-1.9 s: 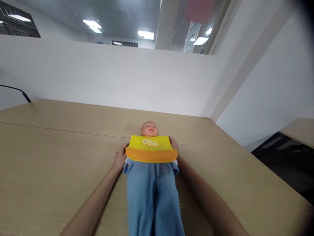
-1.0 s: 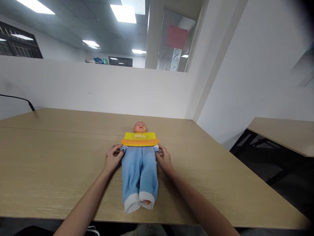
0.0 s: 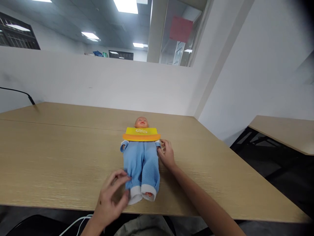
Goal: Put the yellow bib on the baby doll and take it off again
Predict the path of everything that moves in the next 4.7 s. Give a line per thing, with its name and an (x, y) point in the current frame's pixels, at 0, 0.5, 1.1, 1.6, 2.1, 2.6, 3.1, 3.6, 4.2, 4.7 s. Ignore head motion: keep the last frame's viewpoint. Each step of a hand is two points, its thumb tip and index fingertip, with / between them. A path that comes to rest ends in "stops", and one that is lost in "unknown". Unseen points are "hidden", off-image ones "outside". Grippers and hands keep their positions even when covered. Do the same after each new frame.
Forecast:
left hand: (127, 185)/(132, 176) (131, 194)/(137, 183) (127, 196)/(138, 186) (130, 194)/(137, 186) (125, 196)/(125, 180) (124, 195)/(126, 182) (136, 194)/(141, 186) (137, 200)/(142, 196) (118, 148)/(120, 146) (127, 126)/(129, 128)
right hand: (160, 146)/(160, 141) (149, 194)/(146, 185) (149, 194)/(147, 190) (151, 197)/(147, 192) (157, 198)/(151, 185) (160, 201)/(152, 185) (157, 201)/(151, 185) (159, 203)/(151, 188) (166, 155)/(165, 153) (157, 128)/(155, 129)

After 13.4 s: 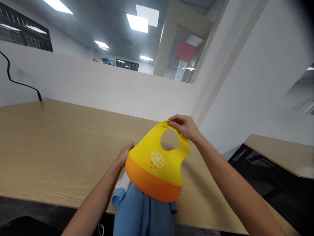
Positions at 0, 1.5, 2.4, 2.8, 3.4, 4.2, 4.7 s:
yellow bib with orange pocket: (157, 164) (184, 169) stops
right hand: (168, 123)/(167, 123) (192, 147)/(191, 147) (200, 161)/(198, 160) (194, 159)/(193, 155) stops

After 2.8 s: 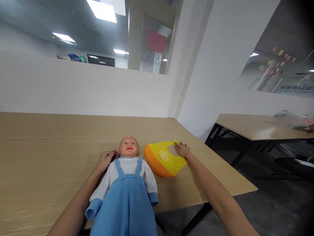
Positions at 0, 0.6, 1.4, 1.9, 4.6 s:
left hand: (117, 150)/(119, 156) (116, 154)/(119, 158) (113, 160)/(116, 159) (97, 184)/(102, 180) (137, 147)/(133, 148)
right hand: (175, 145)/(175, 142) (174, 145)/(175, 142) (175, 146)/(174, 144) (175, 145)/(175, 142) (138, 140)/(127, 145)

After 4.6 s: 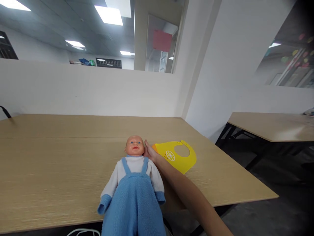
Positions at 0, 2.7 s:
baby doll in blue overalls: (134, 187) (135, 168)
left hand: (143, 146)/(140, 148) (138, 142)/(137, 141)
right hand: (145, 140)/(134, 144) (146, 128)/(133, 133)

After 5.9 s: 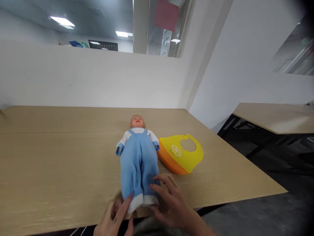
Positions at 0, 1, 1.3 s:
left hand: (129, 214)/(132, 195) (131, 205)/(138, 196) (129, 208)/(134, 197)
right hand: (155, 200)/(150, 184) (149, 203)/(150, 199) (152, 203)/(151, 198)

